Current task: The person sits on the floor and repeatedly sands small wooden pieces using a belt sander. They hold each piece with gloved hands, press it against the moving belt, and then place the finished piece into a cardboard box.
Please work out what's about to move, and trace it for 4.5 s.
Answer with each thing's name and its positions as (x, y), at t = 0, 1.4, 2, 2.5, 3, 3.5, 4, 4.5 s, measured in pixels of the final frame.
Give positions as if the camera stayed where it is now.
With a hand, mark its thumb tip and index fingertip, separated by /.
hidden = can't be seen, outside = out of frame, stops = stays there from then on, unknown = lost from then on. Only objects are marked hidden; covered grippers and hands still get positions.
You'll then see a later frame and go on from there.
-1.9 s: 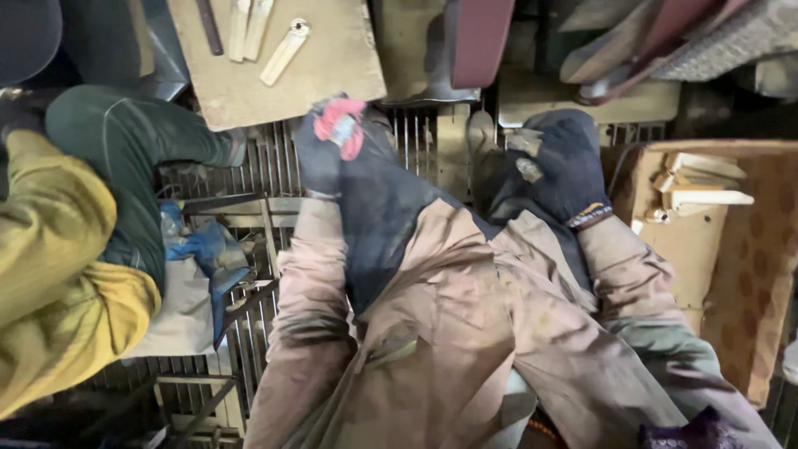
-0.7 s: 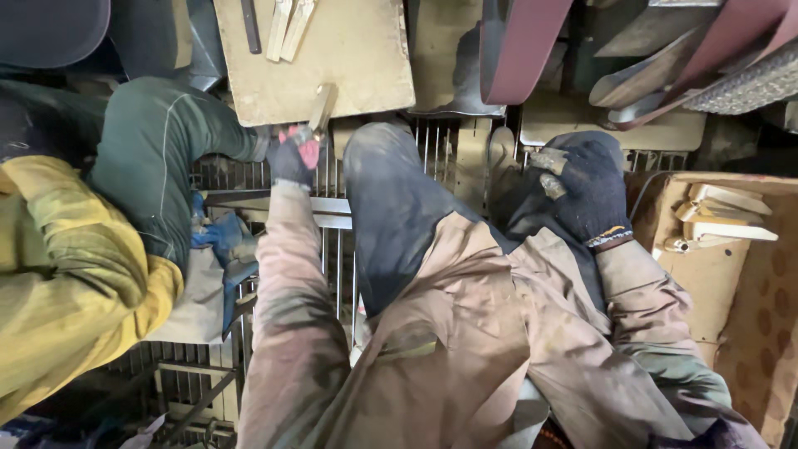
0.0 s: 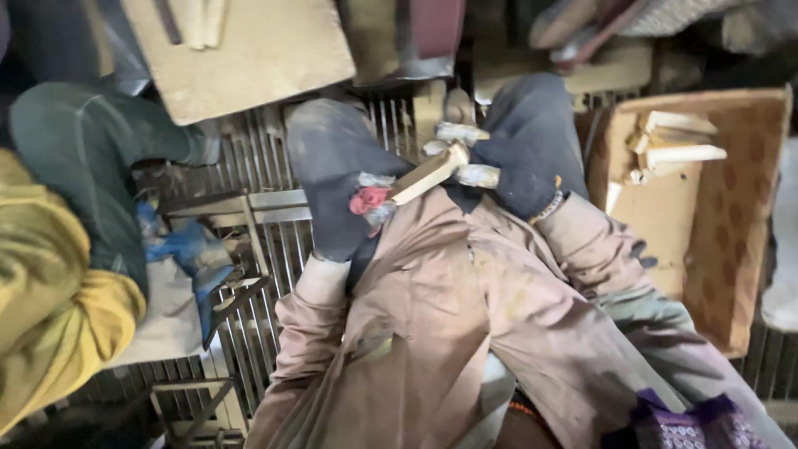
pale gold handle-shaped piece: (426, 175) (453, 185) (439, 176) (413, 89) (400, 65) (400, 64) (407, 61) (420, 58)
left hand: (388, 205)/(381, 187) (360, 190)/(398, 177) (376, 188)/(376, 174) (362, 108)/(366, 99) (362, 83)/(357, 78) (361, 79)/(359, 75) (369, 76)/(369, 78) (379, 73)/(374, 71)
right hand: (470, 145)/(437, 131) (490, 173)/(475, 148) (476, 150)/(454, 147) (446, 96)/(439, 89) (430, 55)/(427, 65) (429, 56)/(426, 61) (435, 53)/(431, 61) (449, 51)/(442, 55)

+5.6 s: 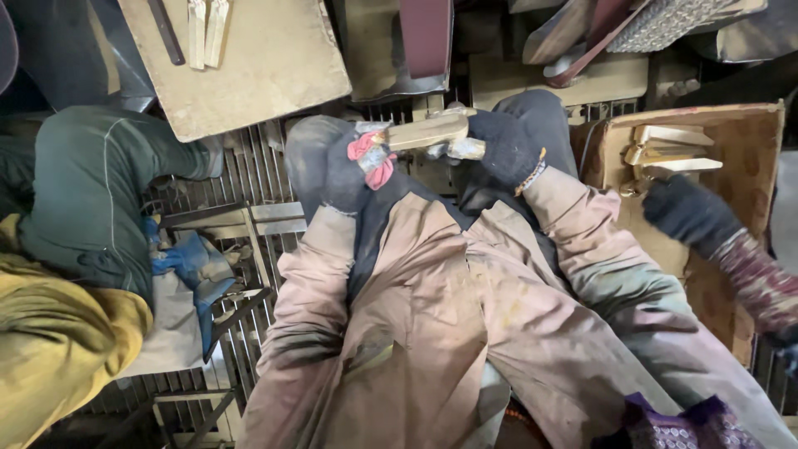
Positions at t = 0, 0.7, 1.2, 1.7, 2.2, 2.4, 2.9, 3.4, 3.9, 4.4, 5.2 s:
pale gold handle-shaped piece: (424, 133) (402, 100) (396, 98) (405, 94) (409, 94) (411, 91) (416, 92) (418, 96) (420, 99) (443, 144) (445, 89)
left hand: (373, 153)/(374, 137) (362, 107)/(359, 97) (351, 100)/(357, 96) (368, 101)/(369, 92) (363, 93)/(373, 91) (374, 99)/(372, 92) (378, 97)/(375, 92) (369, 103)/(370, 96) (385, 99)/(387, 91) (392, 166)/(399, 153) (405, 98)/(404, 99)
right hand: (460, 152)/(455, 135) (423, 103)/(421, 106) (419, 94)/(418, 104) (425, 94)/(423, 103) (432, 88)/(430, 96) (433, 93)/(434, 101) (437, 93)/(432, 92) (437, 92)/(433, 92) (436, 92)/(433, 91) (478, 144)/(473, 136) (471, 87)/(466, 83)

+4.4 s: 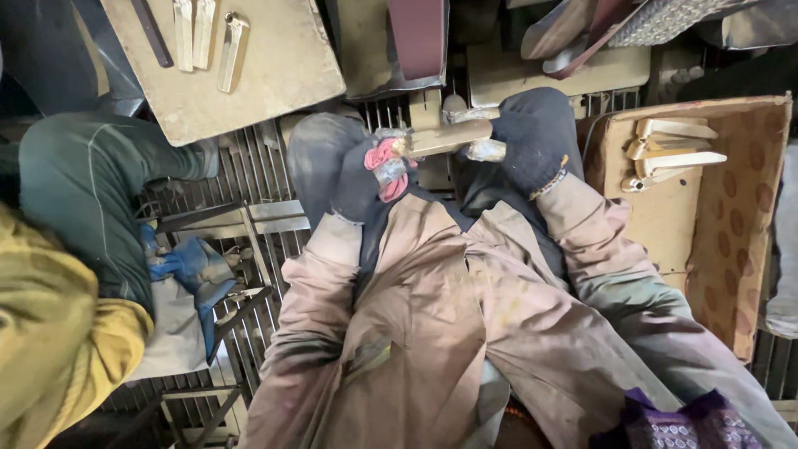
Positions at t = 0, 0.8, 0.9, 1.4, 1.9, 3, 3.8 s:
pale gold handle-shaped piece: (445, 138) (446, 81) (446, 81) (443, 81) (440, 85) (433, 89) (450, 177)
left hand: (393, 162)/(400, 149) (405, 92)/(404, 93) (406, 93)/(406, 93) (410, 97)/(418, 96) (402, 97)/(401, 95) (399, 92)/(396, 73) (414, 211)/(417, 206)
right hand: (482, 138)/(476, 130) (473, 79)/(468, 75) (472, 78)/(466, 74) (469, 71)/(462, 68) (466, 73)/(459, 70) (460, 77)/(455, 67) (485, 187)/(469, 151)

